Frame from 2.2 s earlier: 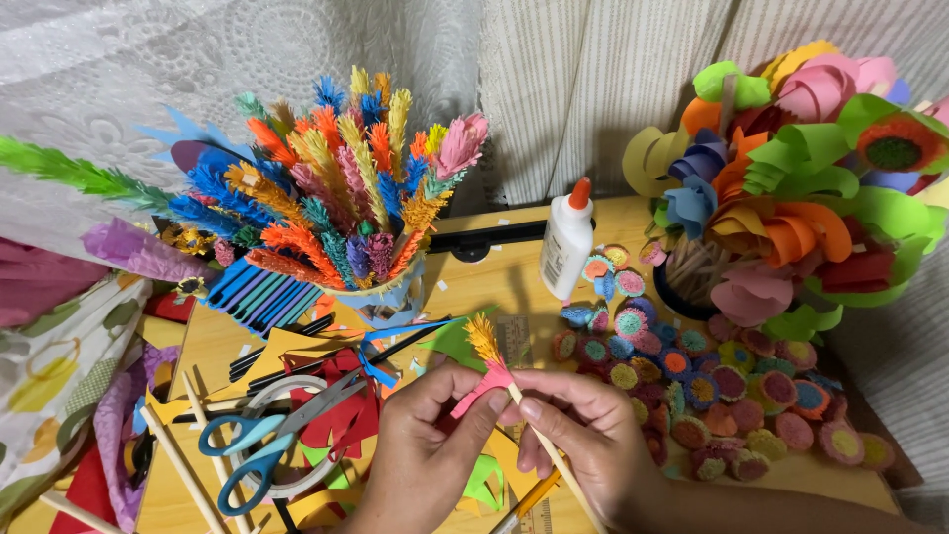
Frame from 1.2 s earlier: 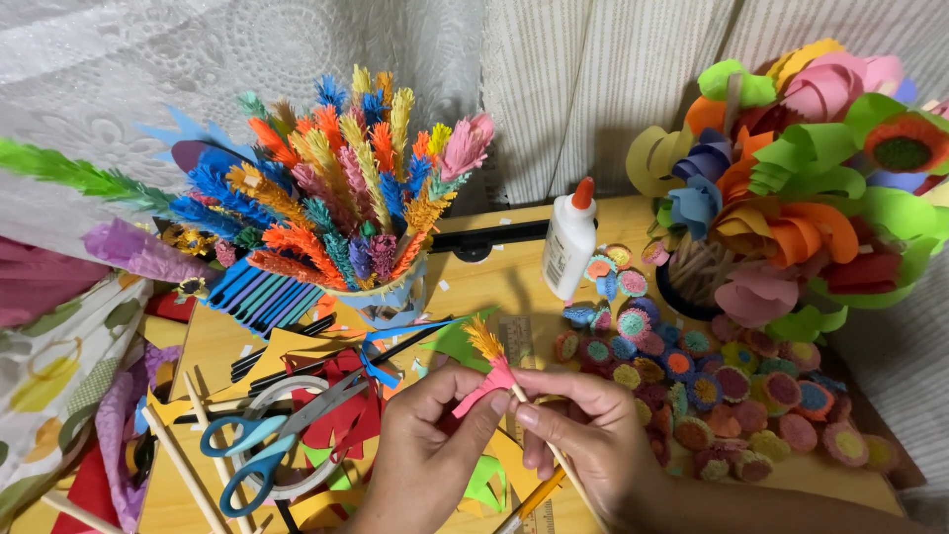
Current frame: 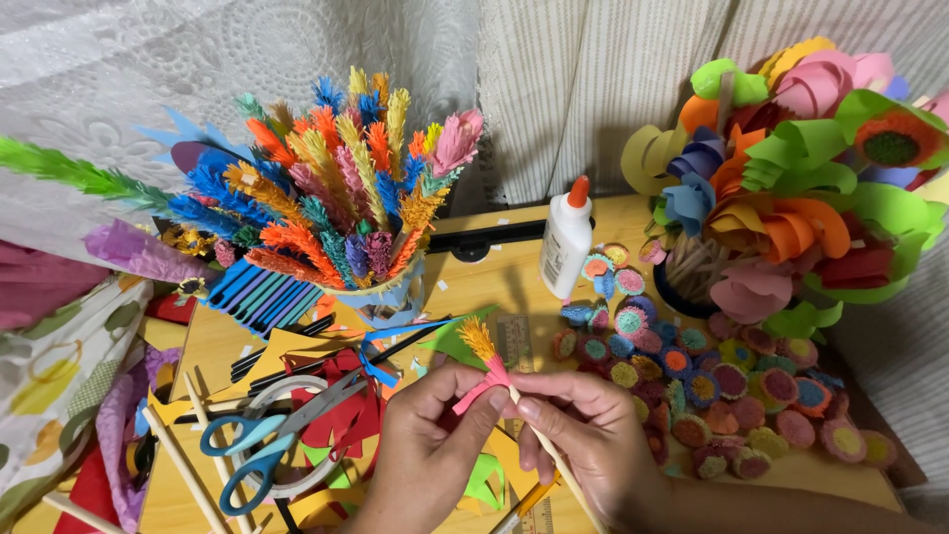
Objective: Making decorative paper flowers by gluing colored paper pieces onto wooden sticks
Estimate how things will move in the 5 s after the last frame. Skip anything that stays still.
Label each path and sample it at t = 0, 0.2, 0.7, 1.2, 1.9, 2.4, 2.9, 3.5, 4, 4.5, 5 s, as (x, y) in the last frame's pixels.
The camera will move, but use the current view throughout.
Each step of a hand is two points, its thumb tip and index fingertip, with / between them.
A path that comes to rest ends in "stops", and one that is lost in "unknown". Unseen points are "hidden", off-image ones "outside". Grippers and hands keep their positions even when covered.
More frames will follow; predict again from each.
right hand: (527, 407)/(510, 379) (512, 424)/(506, 386) (520, 410)/(509, 377) (523, 407)/(511, 375) (514, 423)/(507, 384) (516, 412)/(501, 379) (513, 410)/(496, 379) (517, 408)/(504, 383) stops

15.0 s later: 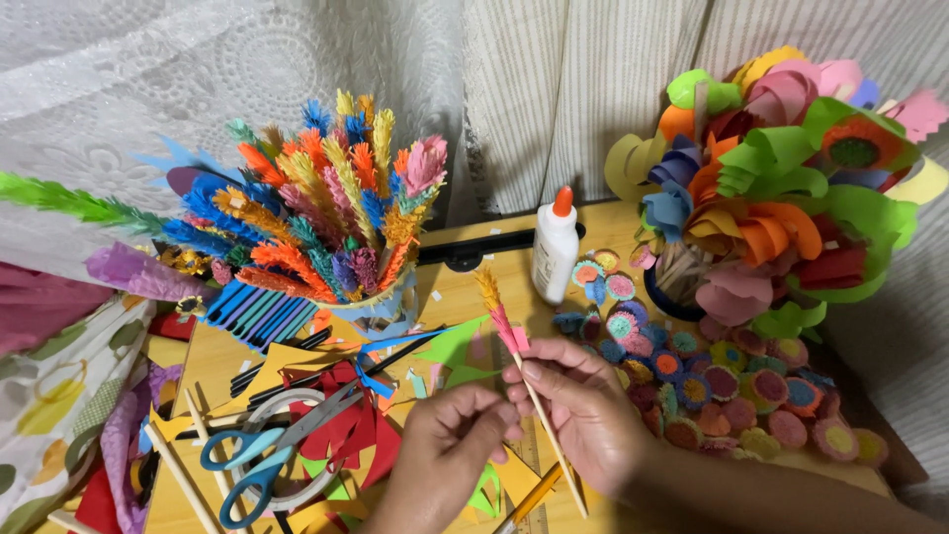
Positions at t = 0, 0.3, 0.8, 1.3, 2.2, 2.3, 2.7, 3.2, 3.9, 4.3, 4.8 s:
wooden stick with pink and yellow fringed paper flower: (525, 375) (520, 384) (518, 383) (519, 383) (528, 372) (529, 375) (531, 416) (521, 407) (523, 395) (537, 383) (534, 388)
white glue bottle with orange cap: (555, 251) (555, 251) (555, 251) (555, 251) (555, 251) (555, 251) (560, 235) (540, 234) (494, 259) (471, 280) (466, 275)
left hand: (511, 414)/(523, 417) (552, 445)/(566, 435) (549, 437)/(550, 458) (549, 438)/(558, 451) (501, 416)/(514, 416) (505, 399)/(518, 392) (551, 322)/(595, 279) (538, 286)/(546, 256) (521, 333)/(508, 265) (509, 337)/(496, 276) (504, 331)/(493, 283)
right hand: (530, 374)/(521, 354) (524, 381)/(511, 361) (525, 381)/(514, 359) (521, 381)/(510, 356) (524, 364)/(517, 344) (523, 371)/(515, 349) (514, 399)/(520, 388) (508, 398)/(505, 380) (512, 387)/(506, 367) (526, 371)/(524, 355) (524, 378)/(522, 362)

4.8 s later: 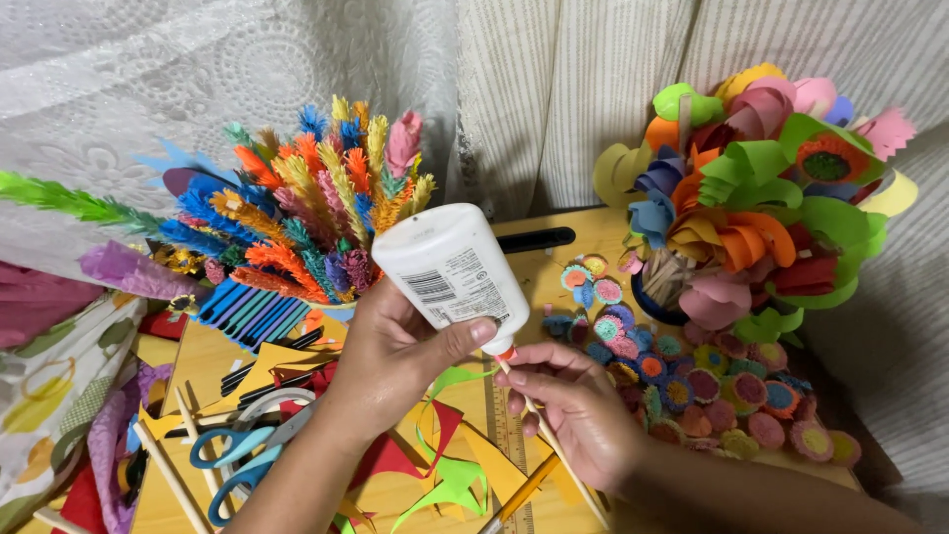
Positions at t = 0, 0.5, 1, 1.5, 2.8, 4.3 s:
wooden stick with pink and yellow fringed paper flower: (520, 389) (520, 388) (518, 388) (518, 388) (505, 403) (528, 384)
white glue bottle with orange cap: (455, 277) (451, 276) (450, 278) (452, 278) (535, 273) (528, 269)
left hand: (490, 332)/(480, 286) (485, 328)/(479, 289) (486, 327)/(478, 289) (489, 326)/(480, 287) (535, 269)/(537, 267) (544, 391)/(516, 406)
right hand: (510, 379)/(509, 363) (510, 379)/(509, 362) (511, 379)/(508, 362) (510, 380)/(510, 365) (498, 399)/(496, 387) (521, 379)/(516, 353)

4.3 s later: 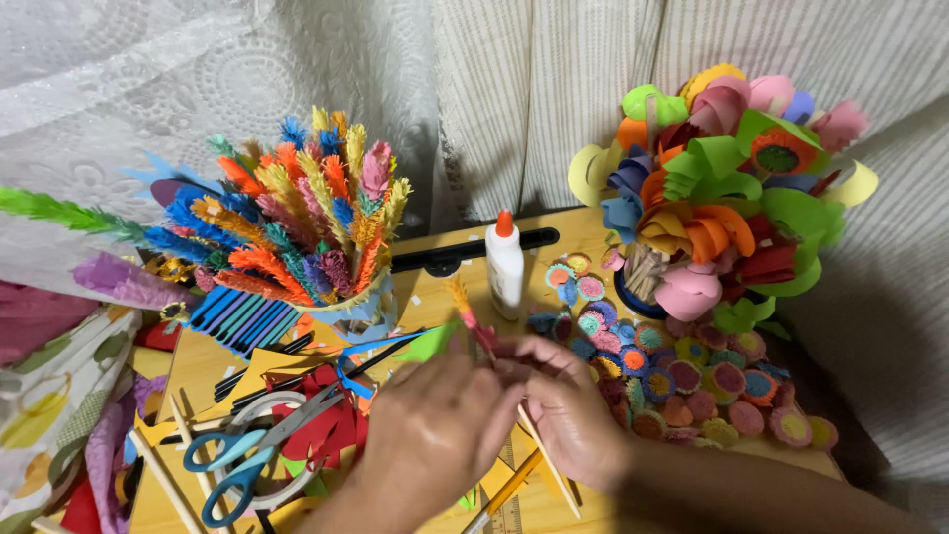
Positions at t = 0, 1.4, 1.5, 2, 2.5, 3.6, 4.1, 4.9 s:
wooden stick with pink and yellow fringed paper flower: (504, 378) (501, 355) stops
left hand: (515, 382)/(489, 399) (517, 422)/(522, 421) (515, 419)/(516, 426) (514, 423)/(521, 419) (503, 420)/(500, 431) (500, 420)/(495, 436) (504, 422)/(494, 435) (503, 423)/(487, 446)
right hand: (501, 375)/(495, 349) (506, 359)/(499, 331) (507, 357)/(502, 330) (516, 342)/(510, 330) (520, 338)/(515, 328) (530, 324)/(513, 318) (519, 335)/(510, 327) (517, 344)/(509, 331)

